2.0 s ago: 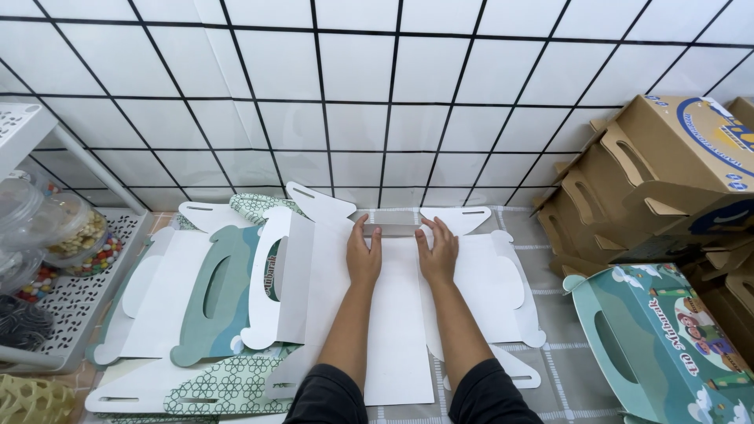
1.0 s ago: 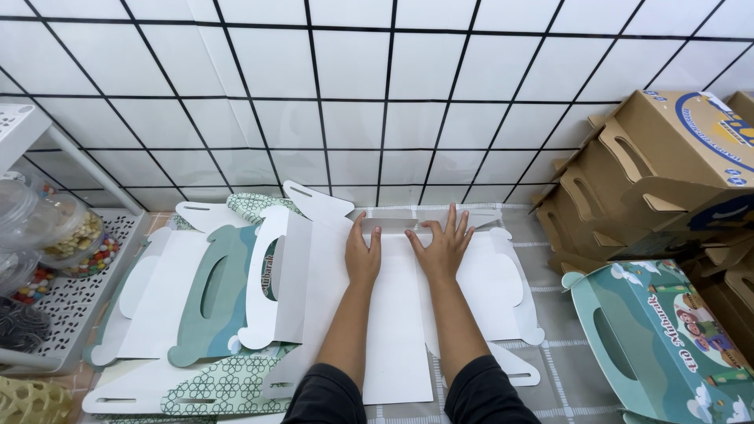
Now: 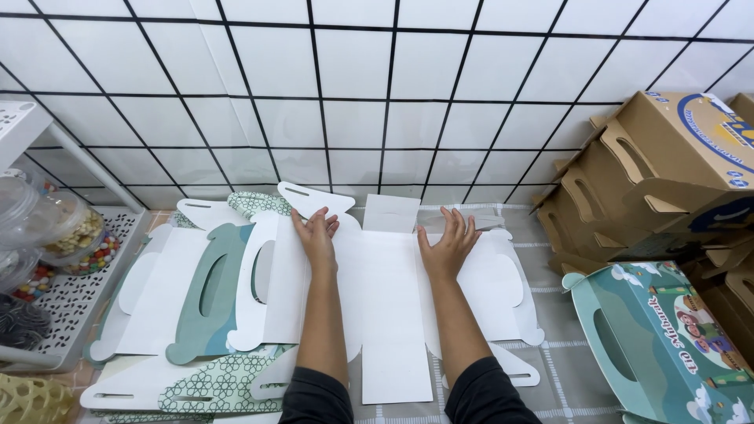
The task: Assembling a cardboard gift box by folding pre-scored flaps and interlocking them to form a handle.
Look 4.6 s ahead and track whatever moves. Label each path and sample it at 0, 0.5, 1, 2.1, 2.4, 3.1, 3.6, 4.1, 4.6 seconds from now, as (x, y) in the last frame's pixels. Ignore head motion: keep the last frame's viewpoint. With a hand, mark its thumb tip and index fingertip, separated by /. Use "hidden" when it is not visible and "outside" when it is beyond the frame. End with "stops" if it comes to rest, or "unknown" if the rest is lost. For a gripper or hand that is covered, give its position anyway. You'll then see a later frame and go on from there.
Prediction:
teal and white cardboard gift box: (391, 289) (392, 289) (393, 288) (393, 290) (394, 290) (394, 290) (394, 289) (393, 280) (395, 252)
left hand: (321, 214)/(292, 212) (318, 206)/(296, 211) (315, 221)/(269, 206) (361, 220)/(345, 229) (365, 227)/(355, 221) (385, 236)/(359, 219) (376, 233)/(359, 219) (365, 219)/(364, 216) (372, 209)/(358, 193)
right hand: (421, 227)/(443, 209) (424, 229)/(442, 210) (426, 230)/(443, 211) (445, 233)/(440, 234) (439, 232)/(438, 230) (438, 228)/(439, 227) (438, 229)/(438, 228) (434, 218)/(434, 218) (417, 217)/(422, 193)

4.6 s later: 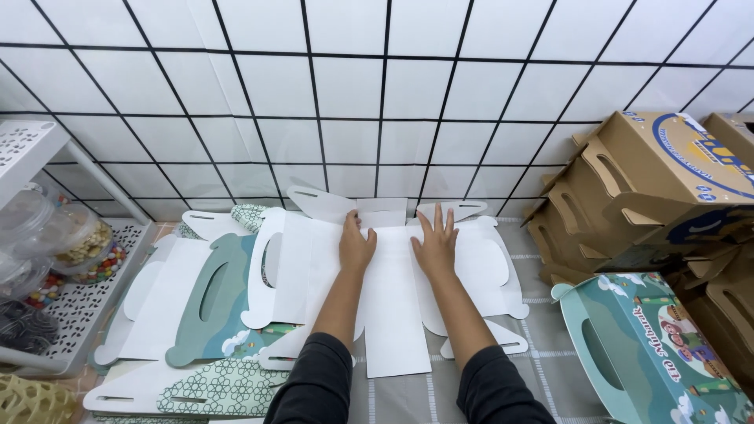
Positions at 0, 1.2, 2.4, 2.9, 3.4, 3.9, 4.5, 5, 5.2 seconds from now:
teal and white cardboard gift box: (392, 273) (389, 259) (389, 259) (385, 259) (386, 258) (388, 258) (382, 261) (389, 259) (390, 256)
left hand: (369, 229)/(356, 213) (406, 287)/(390, 268) unknown
right hand: (414, 237)/(419, 214) (411, 277)/(406, 259) (480, 272)/(491, 269) (456, 285)/(481, 277) (500, 291)/(502, 301) (523, 292)/(487, 286) (430, 304)/(474, 277) (501, 299)/(523, 289) (472, 301)/(503, 284)

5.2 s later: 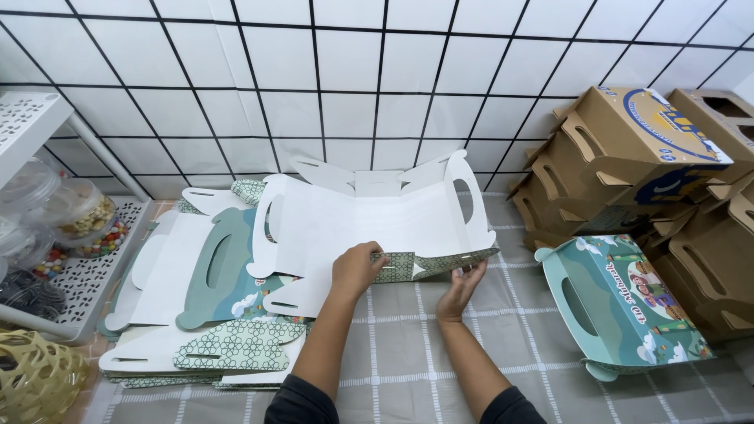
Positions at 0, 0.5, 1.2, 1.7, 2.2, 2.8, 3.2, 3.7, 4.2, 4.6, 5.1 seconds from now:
teal and white cardboard gift box: (379, 230) (375, 231) (363, 228) (360, 228) (361, 229) (359, 229) (373, 216) (366, 220) (369, 220) (378, 213) (376, 216)
left hand: (385, 260)/(382, 256) (377, 260)/(380, 257) (333, 331)/(332, 257) (302, 283)/(296, 252) (320, 267)/(321, 262) (322, 265)/(320, 242) (387, 277)/(386, 240) (352, 258)/(352, 237) (356, 264)/(362, 246) (399, 292)/(406, 274) (402, 296)/(356, 267)
right hand: (458, 271)/(486, 255) (424, 264)/(463, 247) (396, 273)/(413, 247) (400, 274)/(419, 248) (401, 275)/(419, 248) (403, 275)/(420, 247) (401, 275)/(419, 246) (404, 271)/(422, 245) (405, 272)/(423, 246) (398, 277)/(416, 247) (394, 283)/(436, 241)

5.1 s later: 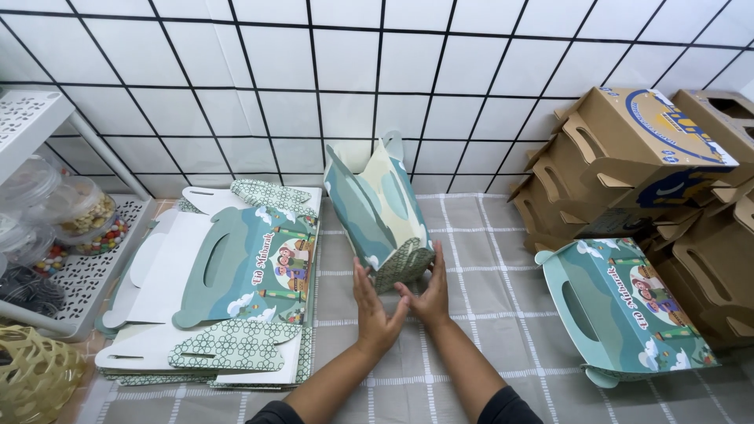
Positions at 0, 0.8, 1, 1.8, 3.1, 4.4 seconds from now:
teal and white cardboard gift box: (379, 217) (384, 205) (385, 204) (425, 203) (449, 210) (443, 218)
left hand: (404, 298)/(359, 267) (373, 257)/(321, 248) (366, 251)/(321, 239) (397, 266)/(375, 234) (393, 232)/(387, 213) (374, 248)/(361, 220)
right hand: (397, 284)/(439, 243) (431, 235)/(453, 221) (432, 236)/(435, 226) (413, 247)/(452, 222) (408, 252)/(445, 223) (412, 265)/(441, 229)

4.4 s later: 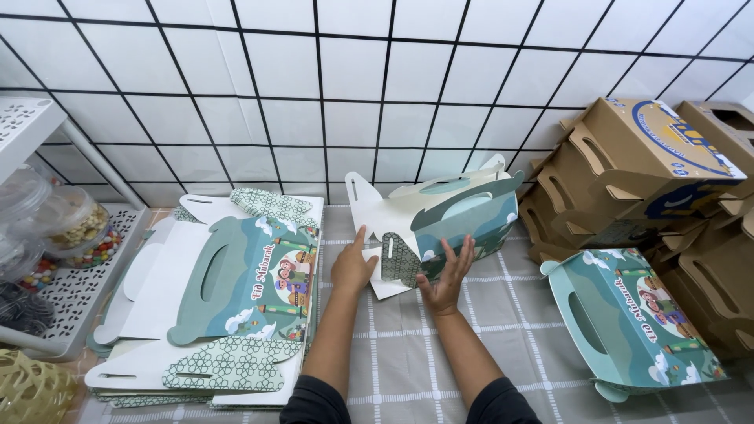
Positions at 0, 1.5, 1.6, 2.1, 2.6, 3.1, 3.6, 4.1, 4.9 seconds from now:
teal and white cardboard gift box: (445, 227) (450, 218) (450, 219) (455, 217) stops
left hand: (375, 258)/(362, 229) (393, 245)/(387, 221) (396, 250)/(405, 229) (394, 260)/(414, 243) (397, 261)/(407, 243) (385, 245)/(359, 220) (391, 260)/(379, 225) (401, 246)/(392, 228) (410, 272)/(400, 232)
right hand: (415, 276)/(444, 239) (409, 264)/(433, 264) (413, 260)/(438, 261) (426, 254)/(444, 250) (437, 255)/(457, 249) (423, 254)/(435, 233) (418, 259)/(428, 238) (419, 259)/(427, 239) (427, 259)/(435, 249)

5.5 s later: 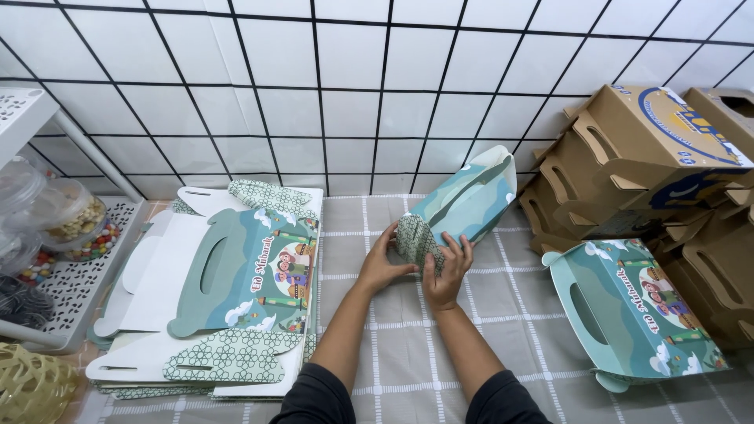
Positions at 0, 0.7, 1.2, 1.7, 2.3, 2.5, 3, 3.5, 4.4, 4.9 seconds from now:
teal and white cardboard gift box: (457, 208) (445, 210) (453, 208) (426, 215) (405, 230) (393, 240) (388, 241) stops
left hand: (419, 271)/(397, 222) (408, 246)/(378, 226) (402, 244)/(390, 229) (400, 237)/(361, 196) (340, 233)/(342, 200) (324, 235)/(330, 201) (318, 228)/(331, 205) (317, 220)/(321, 210) (316, 220)/(321, 203) (330, 219)/(334, 207)
right hand: (431, 254)/(436, 249) (423, 261)/(429, 259) (422, 256)/(431, 248) (389, 275)/(399, 255) (406, 264)/(415, 249) (434, 244)/(445, 232) (460, 223)/(459, 191) (461, 237)/(459, 205) (461, 225)/(458, 215) (455, 225)/(454, 219)

